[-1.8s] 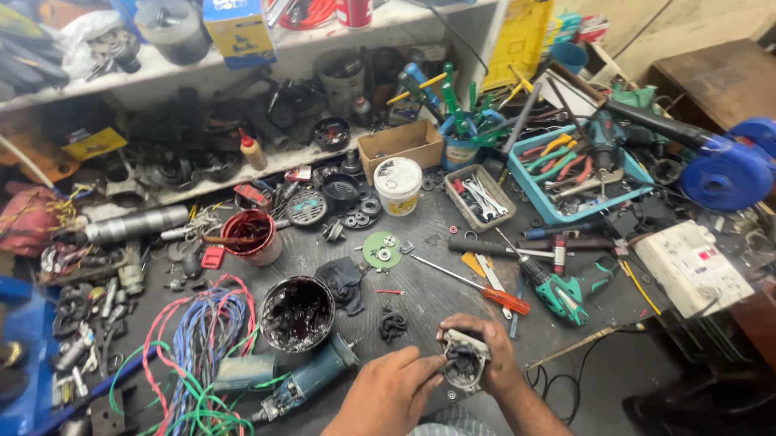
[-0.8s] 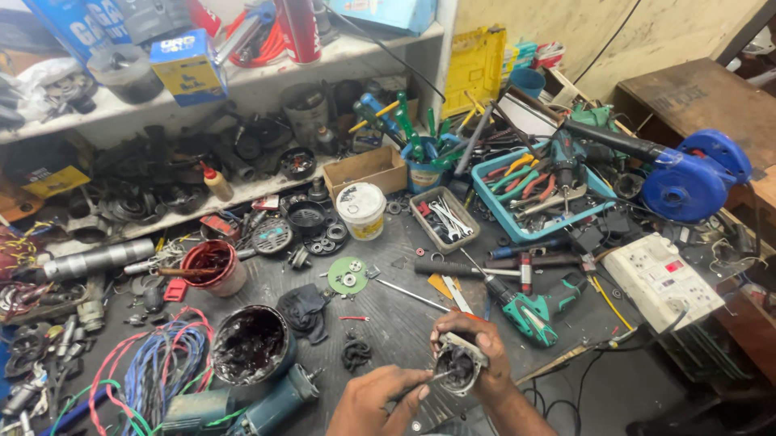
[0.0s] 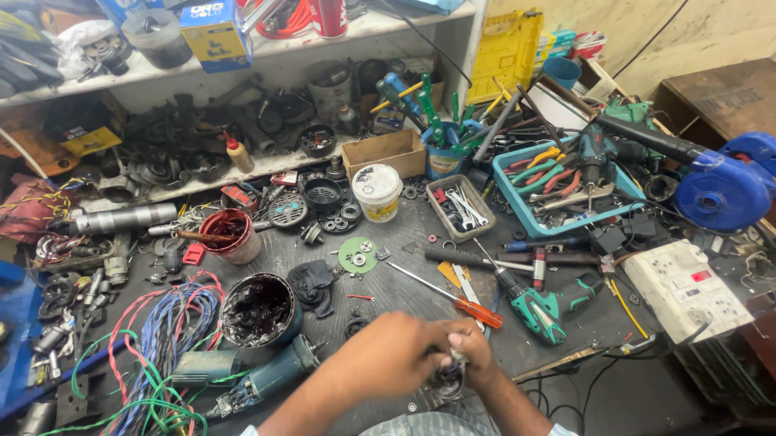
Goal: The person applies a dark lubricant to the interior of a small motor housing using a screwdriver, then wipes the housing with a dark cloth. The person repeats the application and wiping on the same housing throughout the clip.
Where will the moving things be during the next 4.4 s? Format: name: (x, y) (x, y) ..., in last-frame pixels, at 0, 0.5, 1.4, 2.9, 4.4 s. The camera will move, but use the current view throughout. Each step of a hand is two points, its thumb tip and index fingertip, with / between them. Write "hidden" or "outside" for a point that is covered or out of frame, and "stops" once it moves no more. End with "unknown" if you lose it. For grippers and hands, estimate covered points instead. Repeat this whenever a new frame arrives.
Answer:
silver metal gear housing: (450, 373) (458, 342) (455, 340) (442, 341) (440, 333)
small dark-handled screwdriver: (434, 351) (412, 358) (429, 354) (422, 347) (413, 343)
left hand: (442, 363)/(440, 352) (429, 361)/(430, 351) (414, 381)/(426, 366) (389, 381)/(413, 349) (380, 368)/(408, 343)
right hand: (456, 339)/(429, 347) (479, 315)/(439, 313) (476, 320)/(444, 310) (459, 322)/(435, 310) (459, 305)/(433, 305)

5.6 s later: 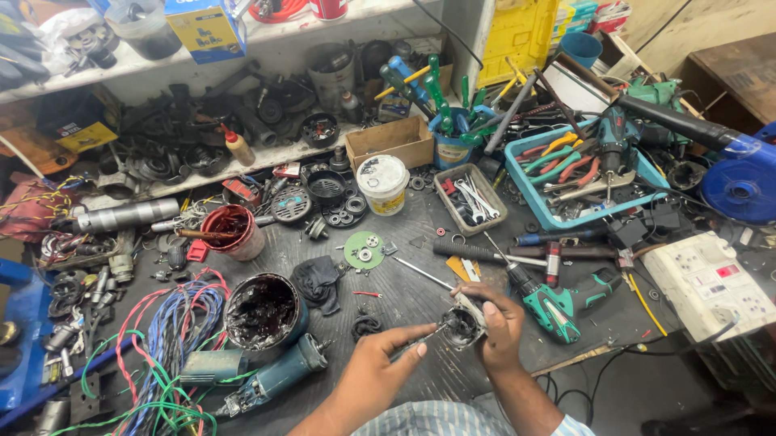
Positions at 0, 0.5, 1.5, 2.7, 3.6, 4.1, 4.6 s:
silver metal gear housing: (462, 323) (457, 330) (461, 328) (452, 339) (459, 342) (458, 333) (458, 334)
small dark-handled screwdriver: (417, 343) (415, 345) (411, 350) hidden (421, 355) (433, 358) (420, 361)
left hand: (426, 352)/(435, 331) (401, 364)/(418, 336) (421, 357)/(428, 335) (425, 364)/(436, 341) (439, 359)/(435, 346) (443, 363)/(444, 346) (432, 368)/(433, 352)
right hand: (485, 307)/(462, 293) (479, 305)/(452, 298) (482, 306)/(457, 299) (469, 309)/(443, 308) (479, 317)/(449, 312) (479, 310)/(450, 303) (479, 310)/(453, 305)

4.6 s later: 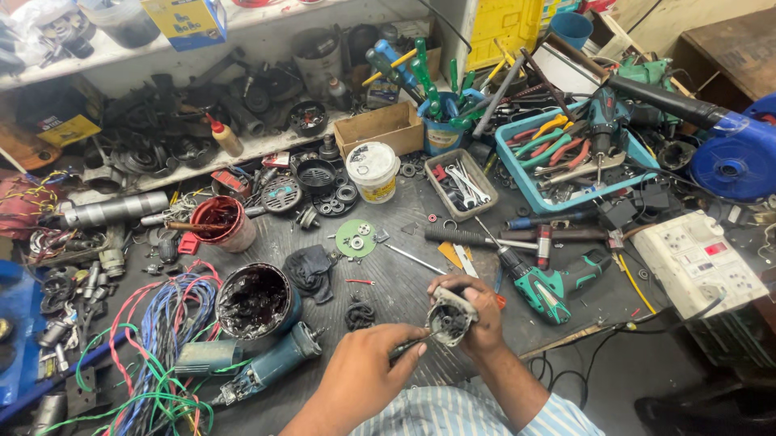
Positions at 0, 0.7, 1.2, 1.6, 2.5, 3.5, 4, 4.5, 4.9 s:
silver metal gear housing: (450, 319) (437, 319) (437, 318) (435, 322) (424, 335) (473, 321) (471, 321) (467, 311) (465, 309)
small dark-handled screwdriver: (412, 345) (418, 336) (423, 330) hidden hidden (423, 350) (440, 361) (423, 341) (426, 335)
left hand: (424, 352)/(424, 336) (421, 345)/(422, 324) (417, 347)/(420, 329) (416, 361)/(423, 335) (397, 358)/(409, 339) (437, 357)/(443, 340) (445, 366)/(455, 343) (430, 345)/(438, 318) (432, 344)/(440, 321)
right hand: (470, 294)/(444, 290) (454, 301)/(435, 289) (457, 298)/(434, 289) (452, 302)/(433, 295) (444, 317)/(430, 306) (495, 303)/(471, 294) (495, 299)/(470, 291) (491, 288)/(466, 281) (490, 290)/(465, 280)

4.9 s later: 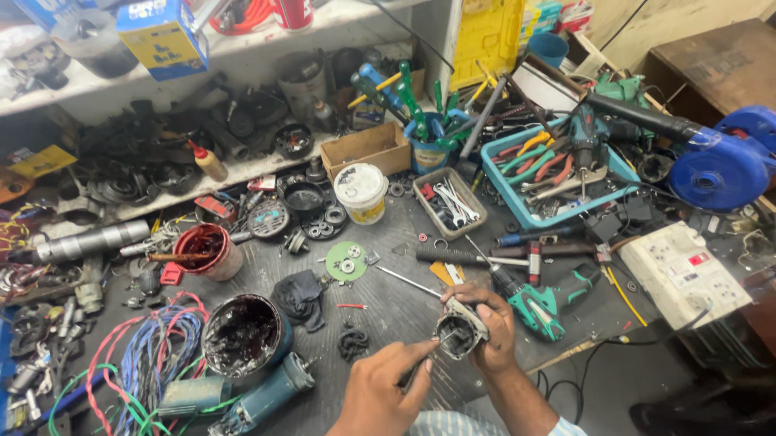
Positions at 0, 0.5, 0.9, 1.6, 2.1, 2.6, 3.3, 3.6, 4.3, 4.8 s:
small dark-handled screwdriver: (422, 361) (424, 376) (422, 379) (430, 322) (427, 354) (424, 363) (419, 375) (407, 370) (425, 338) (397, 368)
left hand: (429, 370)/(436, 345) (432, 374)/(439, 352) (429, 375)/(437, 352) (407, 348)/(424, 324) (415, 376)/(426, 349) (435, 389)/(439, 363) (430, 378)/(434, 354) (415, 372)/(420, 348) (414, 365)/(421, 336) (406, 374)/(405, 358)
right hand: (483, 311)/(458, 301) (483, 312)/(458, 301) (485, 312)/(460, 302) (474, 288)/(447, 289) (474, 306)/(452, 297) (476, 322)/(457, 308) (472, 315)/(452, 303) (480, 308)/(452, 301) (476, 292)/(447, 294) (469, 315)/(445, 308)

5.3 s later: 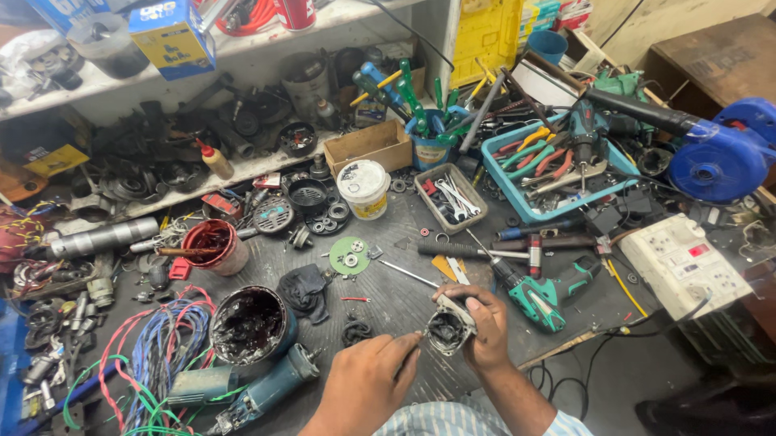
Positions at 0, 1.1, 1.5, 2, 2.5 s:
silver metal gear housing: (449, 327) (452, 325) (466, 333) (458, 363) (456, 372)
small dark-handled screwdriver: (409, 355) (426, 331) (428, 350) (399, 394) (418, 431)
left hand: (417, 358)/(418, 337) (415, 359)/(425, 334) (408, 377)/(418, 352) (411, 405)/(414, 380) (436, 431)/(430, 413)
right hand: (472, 304)/(448, 298) (475, 304)/(454, 298) (491, 313)/(469, 305) (485, 341)/(461, 330) (487, 353)/(460, 341)

